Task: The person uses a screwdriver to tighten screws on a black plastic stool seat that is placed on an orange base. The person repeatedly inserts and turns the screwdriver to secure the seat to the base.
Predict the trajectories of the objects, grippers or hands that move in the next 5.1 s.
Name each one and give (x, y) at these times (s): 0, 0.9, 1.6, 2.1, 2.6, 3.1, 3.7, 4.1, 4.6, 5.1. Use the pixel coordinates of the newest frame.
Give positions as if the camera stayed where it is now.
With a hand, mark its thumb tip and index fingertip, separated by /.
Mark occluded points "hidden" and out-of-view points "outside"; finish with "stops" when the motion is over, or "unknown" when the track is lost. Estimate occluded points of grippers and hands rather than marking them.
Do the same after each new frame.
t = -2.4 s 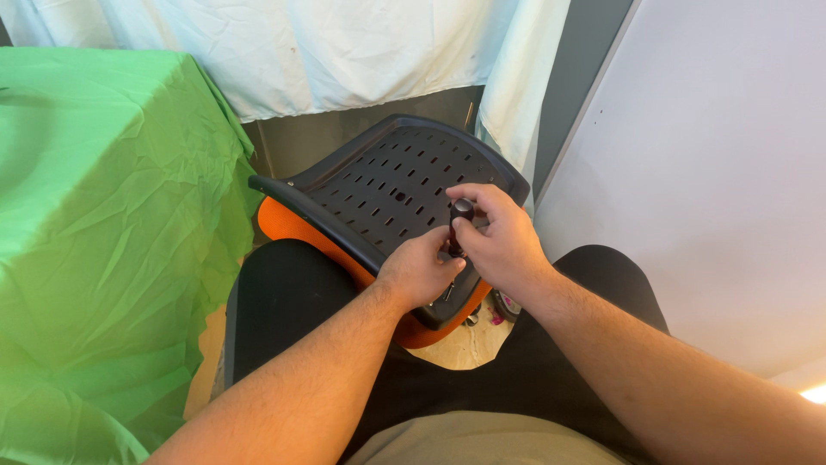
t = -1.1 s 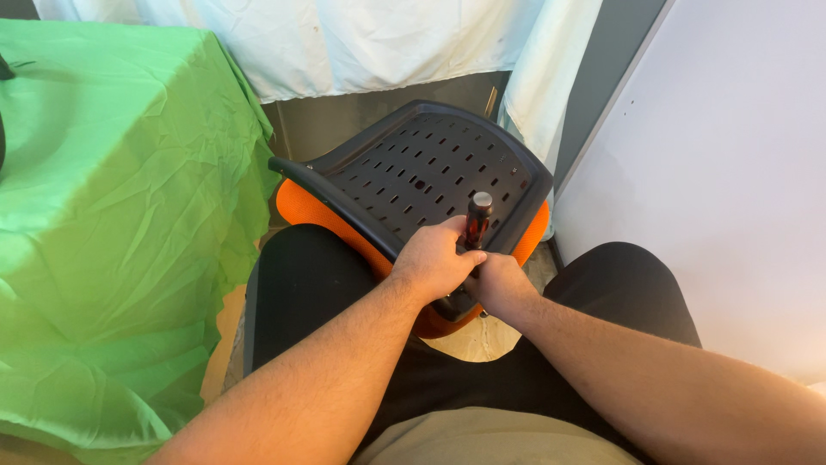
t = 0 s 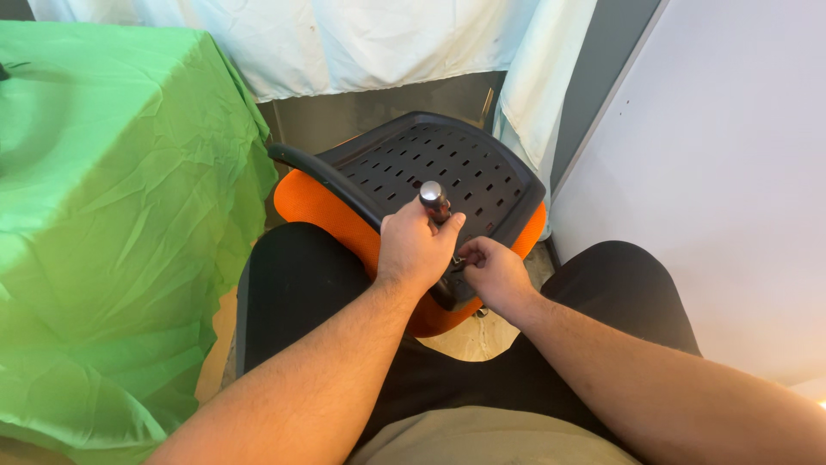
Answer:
screwdriver with dark red and black handle: (439, 212) (416, 203) (383, 207) (421, 216) (410, 216) (339, 225) (332, 225) (388, 218) (462, 227) (481, 228)
black perforated plastic seat shell: (419, 186) (425, 170) (421, 178) (420, 177) (418, 178) (428, 181) (434, 179) (426, 179) (421, 184) (422, 184)
orange cushioned swivel chair base: (407, 240) (417, 231) (411, 232) (419, 224) (419, 229) (429, 235) (431, 233) (424, 233) (416, 231) (416, 230)
small metal screw: (460, 261) (484, 213) (444, 233) (488, 222) (446, 234) (394, 249) (399, 255) hidden hidden hidden
left hand: (462, 219)/(446, 217) (442, 201)/(430, 192) (409, 200)/(395, 195) (446, 211)/(435, 200) (438, 212)/(428, 202) (365, 217)/(351, 212) (354, 225)/(339, 223) (408, 225)/(393, 223) (455, 235)/(453, 219) (464, 250)/(464, 239)
right hand: (469, 270)/(463, 256) (490, 221)/(492, 213) (452, 231)/(450, 225) (498, 222)/(493, 217) (446, 245)/(431, 228) (405, 242)/(389, 232) (405, 245)/(394, 236) (435, 240)/(429, 232) (476, 222)/(479, 217) (468, 240)/(480, 228)

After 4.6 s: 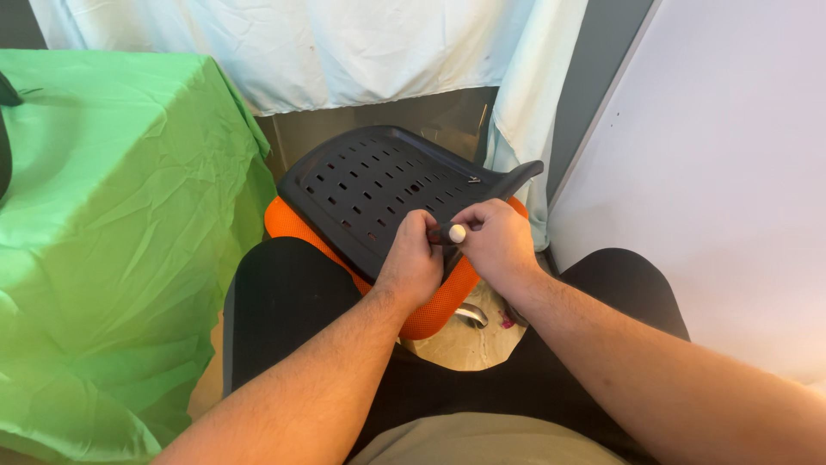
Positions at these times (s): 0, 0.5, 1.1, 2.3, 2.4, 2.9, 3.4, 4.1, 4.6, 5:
screwdriver with dark red and black handle: (441, 235) (460, 235) (472, 237) (474, 246) (474, 249) (475, 251) (466, 252) (468, 253) (476, 242) (475, 216)
left hand: (435, 242)/(433, 227) (444, 256)/(446, 246) (425, 240)/(429, 237) (423, 278)/(421, 266) (422, 275)/(418, 264) (419, 280)/(419, 263) (440, 258)/(437, 251) (442, 260)/(433, 243) (450, 260)/(450, 252) (441, 254)/(437, 246)
right hand: (454, 230)/(458, 225) (446, 247)/(458, 236) (457, 242)/(460, 239) (473, 246)/(467, 241) (473, 248)/(466, 244) (474, 251)/(465, 244) (466, 252)/(459, 243) (467, 253)/(462, 247) (472, 236)/(473, 231) (465, 214)/(481, 188)

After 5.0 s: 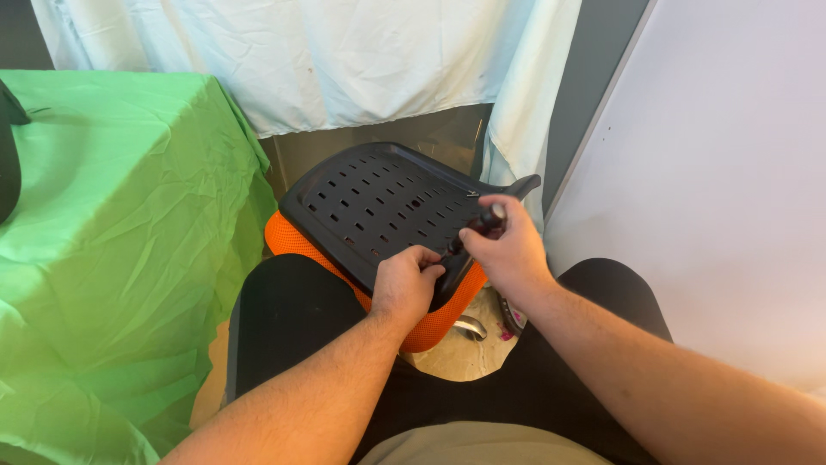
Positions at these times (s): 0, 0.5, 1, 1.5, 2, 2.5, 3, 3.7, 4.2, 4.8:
screwdriver with dark red and black handle: (475, 230) (474, 192) (471, 189) (464, 187) (461, 186) (449, 192) (447, 194) (452, 199) stops
right hand: (465, 229)/(480, 203) (474, 190)/(492, 138) (468, 186)/(487, 133) (458, 186)/(474, 129) (456, 185)/(470, 127) (459, 177)/(455, 133) (453, 168)/(440, 124) (460, 164)/(450, 136) (456, 158)/(443, 136) (453, 164)/(442, 141)

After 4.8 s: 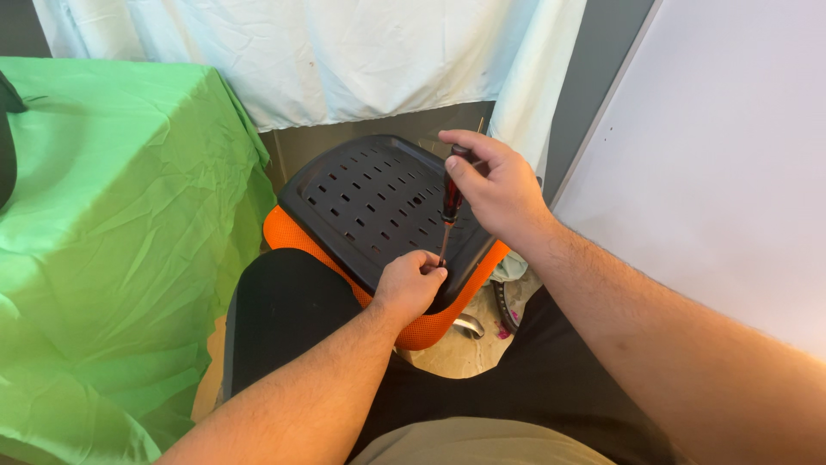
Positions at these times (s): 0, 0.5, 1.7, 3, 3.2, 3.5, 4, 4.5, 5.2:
left hand: (445, 270)/(440, 263) (449, 273)/(440, 262) (448, 272)/(446, 265) (453, 273)/(442, 270) (451, 271)/(444, 268) (451, 273)/(447, 274) (450, 272)/(443, 271) (465, 245)/(449, 224) (463, 211)/(459, 210)
right hand: (457, 161)/(447, 137) (467, 151)/(448, 133) (464, 156)/(448, 137) (457, 164)/(453, 136) (464, 159)/(457, 136) (470, 151)/(454, 132) (464, 161)/(456, 132) (457, 164)/(447, 144) (484, 155)/(465, 152)

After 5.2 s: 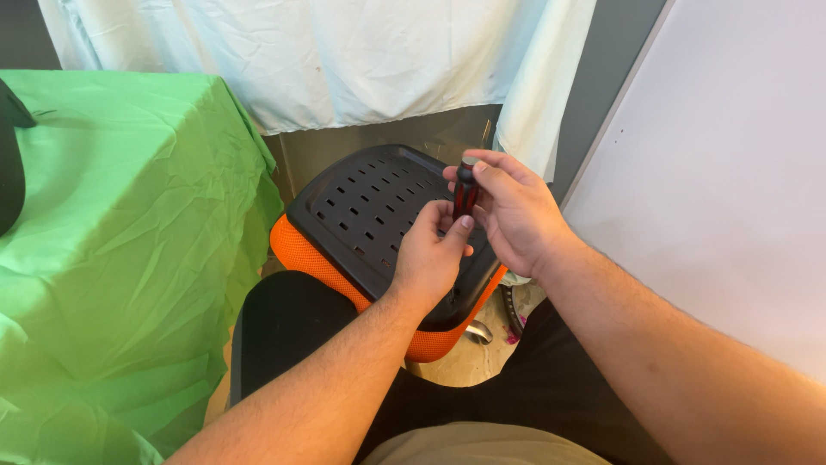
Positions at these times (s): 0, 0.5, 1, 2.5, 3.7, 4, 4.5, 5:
left hand: (469, 220)/(465, 218) (470, 214)/(464, 209) (465, 213)/(457, 207) (466, 211)/(475, 217) (469, 211)/(471, 212) (467, 210)/(469, 208) (458, 207)/(470, 210) (460, 209)/(475, 211)
right hand: (489, 164)/(470, 160) (478, 163)/(463, 167) (480, 168)/(463, 174) (483, 168)/(459, 170) (480, 181)/(465, 174) (484, 177)/(471, 170) stops

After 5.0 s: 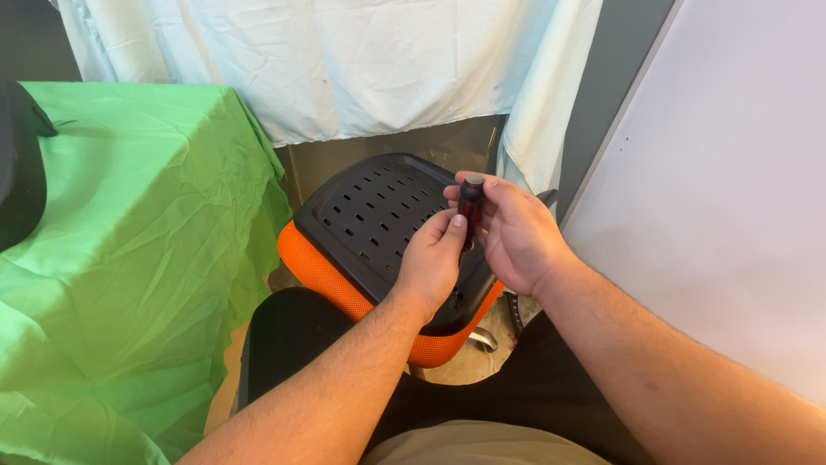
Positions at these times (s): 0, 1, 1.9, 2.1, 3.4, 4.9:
left hand: (462, 215)/(478, 217) (455, 295)/(450, 286) (455, 296)/(448, 292) (453, 291)/(452, 284) (484, 239)/(463, 222) (462, 213)/(478, 221)
right hand: (490, 182)/(465, 181) (466, 208)/(464, 168) (461, 207)/(449, 162) (457, 217)/(453, 174) (469, 188)/(455, 167) (488, 186)/(467, 184)

